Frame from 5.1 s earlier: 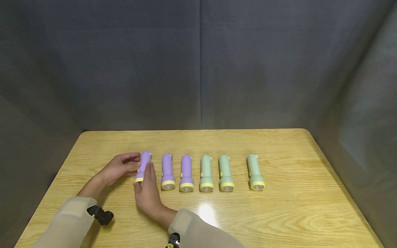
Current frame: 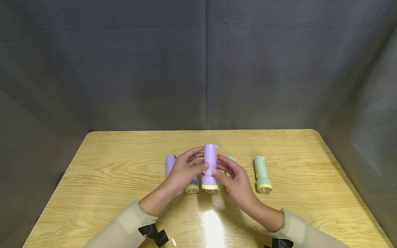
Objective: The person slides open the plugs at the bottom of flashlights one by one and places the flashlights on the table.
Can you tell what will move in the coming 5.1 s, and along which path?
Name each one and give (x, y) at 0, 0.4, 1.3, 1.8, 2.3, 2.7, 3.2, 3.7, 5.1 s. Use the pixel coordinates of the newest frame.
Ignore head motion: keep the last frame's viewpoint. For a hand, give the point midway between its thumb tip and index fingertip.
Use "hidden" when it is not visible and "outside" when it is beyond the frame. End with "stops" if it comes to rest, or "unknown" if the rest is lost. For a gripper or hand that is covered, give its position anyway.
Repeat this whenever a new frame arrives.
purple flashlight with yellow rim: (210, 166) (211, 167) (213, 167) (212, 170) (210, 172) (209, 173) stops
right hand: (215, 161) (215, 161) (214, 163) (214, 168) (212, 171) (211, 171) stops

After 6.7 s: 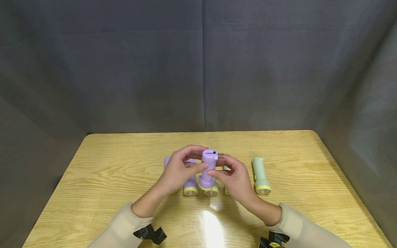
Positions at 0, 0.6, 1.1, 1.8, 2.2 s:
purple flashlight with yellow rim: (208, 168) (206, 168) (203, 162) (205, 160) (204, 158)
left hand: (208, 156) (205, 150) (200, 142) stops
right hand: (210, 164) (211, 163) (207, 173) (210, 168) (209, 165)

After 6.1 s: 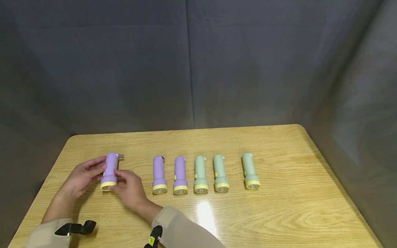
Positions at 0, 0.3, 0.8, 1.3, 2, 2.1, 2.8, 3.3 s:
left hand: (116, 159) (114, 161) (114, 161) (114, 161) (114, 161) (114, 161) (111, 160) (106, 153)

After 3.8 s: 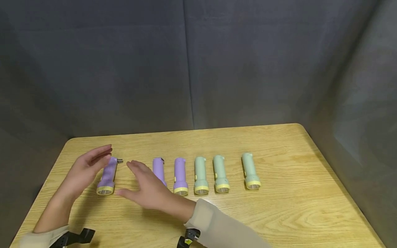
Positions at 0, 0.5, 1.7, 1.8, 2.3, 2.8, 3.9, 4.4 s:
purple flashlight with yellow rim: (159, 170) (159, 170) (159, 170) (159, 170) (157, 176) (157, 175) (152, 169) (163, 162)
left hand: (117, 150) (138, 153) (157, 165) (157, 165) (157, 165) (157, 165) (152, 156) (162, 151)
right hand: (129, 172) (150, 175) (159, 182) (159, 181) (160, 179) unknown

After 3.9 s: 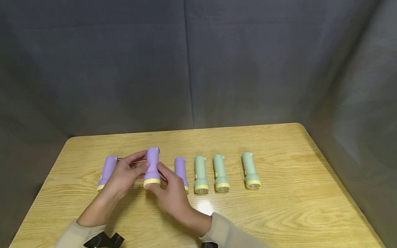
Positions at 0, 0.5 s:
purple flashlight with yellow rim: (152, 167) (164, 161)
left hand: (153, 155) (162, 150)
right hand: (155, 170) (168, 165)

